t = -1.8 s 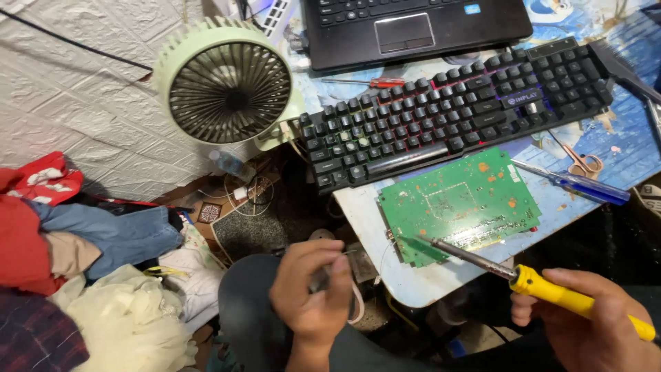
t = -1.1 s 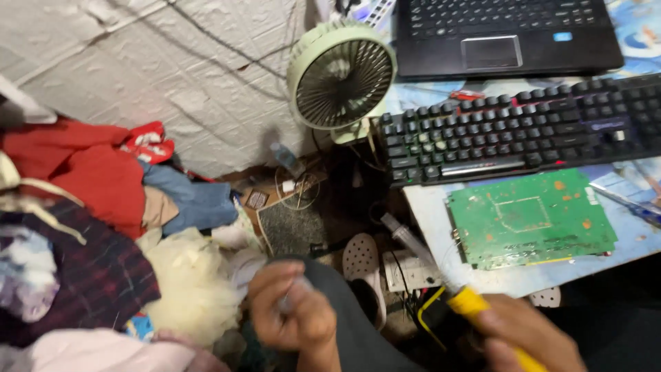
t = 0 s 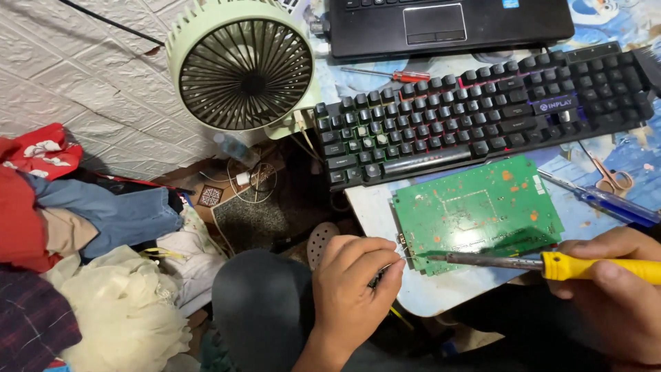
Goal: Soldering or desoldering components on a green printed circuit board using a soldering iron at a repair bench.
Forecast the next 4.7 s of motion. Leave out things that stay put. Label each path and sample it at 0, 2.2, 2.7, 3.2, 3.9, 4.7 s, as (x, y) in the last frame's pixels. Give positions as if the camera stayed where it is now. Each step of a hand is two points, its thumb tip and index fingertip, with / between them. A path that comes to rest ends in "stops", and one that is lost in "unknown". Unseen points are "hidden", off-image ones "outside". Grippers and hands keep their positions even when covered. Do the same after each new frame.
yellow-handled soldering iron: (555, 266) hidden (476, 363) (535, 330) (533, 291) outside
green printed circuit board: (477, 214) (477, 214) (477, 214) (485, 219) (495, 234) (493, 229)
left hand: (400, 259)/(400, 257) (399, 263)/(399, 263) (403, 257)/(402, 258) (399, 228)/(401, 226) (404, 245)/(409, 237) (435, 288)/(435, 289)

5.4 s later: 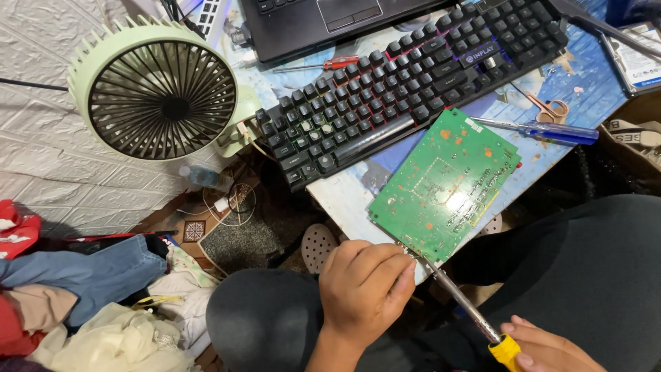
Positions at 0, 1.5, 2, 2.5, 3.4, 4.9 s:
yellow-handled soldering iron: (504, 349) (505, 351) (506, 350) (506, 350) (530, 323) (535, 308)
right hand: outside/(511, 352) (509, 364)/(504, 361) outside/(515, 350) (528, 370)/(509, 346) (550, 367)/(544, 318) (569, 329)/(552, 298)

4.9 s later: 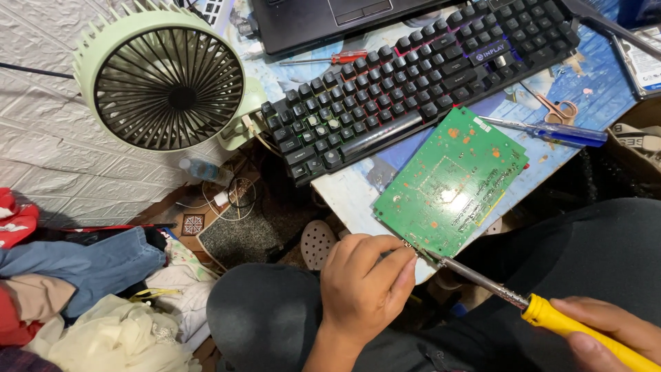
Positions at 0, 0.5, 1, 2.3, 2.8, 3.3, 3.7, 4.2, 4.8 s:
yellow-handled soldering iron: (537, 310) (542, 298) (539, 268) (543, 273) (543, 272) (541, 269) (542, 269) (548, 263) (540, 266)
right hand: (571, 332)/(554, 301) (579, 327)/(559, 293) (581, 289)/(553, 256) (580, 302)/(555, 269) (584, 299)/(558, 267) (581, 294)/(556, 263) (583, 293)/(556, 262) (591, 290)/(564, 259) (579, 291)/(554, 259)

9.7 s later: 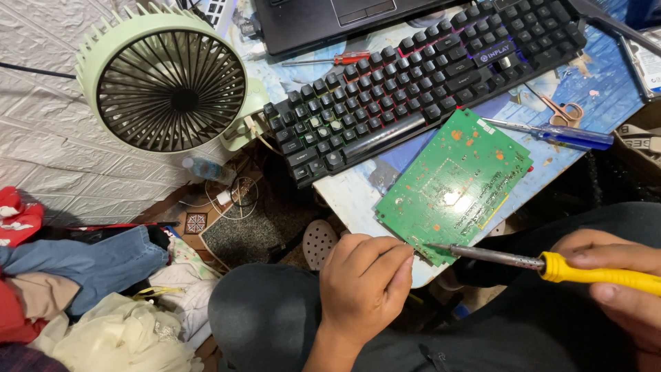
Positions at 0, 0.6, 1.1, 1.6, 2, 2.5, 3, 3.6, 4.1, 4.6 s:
yellow-handled soldering iron: (553, 267) (540, 270) (541, 271) (543, 272) (545, 275) (553, 267) (542, 275) (545, 279) stops
right hand: (597, 292)/(569, 260) (580, 291)/(556, 260) (579, 291)/(558, 262) (583, 297)/(560, 266) (583, 301)/(558, 272) (592, 298)/(568, 268) (579, 300)/(557, 272) (582, 309)/(561, 279) (593, 292)/(564, 265) (592, 299)/(563, 268)

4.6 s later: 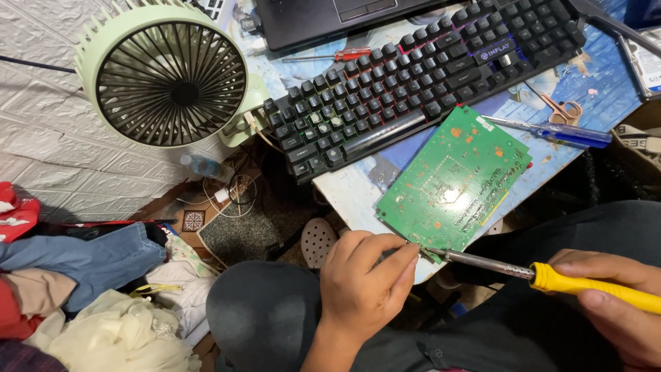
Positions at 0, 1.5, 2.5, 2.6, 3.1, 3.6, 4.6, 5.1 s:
yellow-handled soldering iron: (543, 277) (548, 271) outside outside (573, 270) (547, 239) (539, 228) (537, 221)
right hand: (588, 296)/(560, 266) (596, 280)/(567, 258) (660, 260)/(657, 269) outside/(649, 270) (622, 279)/(594, 260) (581, 225)/(560, 226) (567, 212)/(548, 216) (561, 209)/(547, 207)

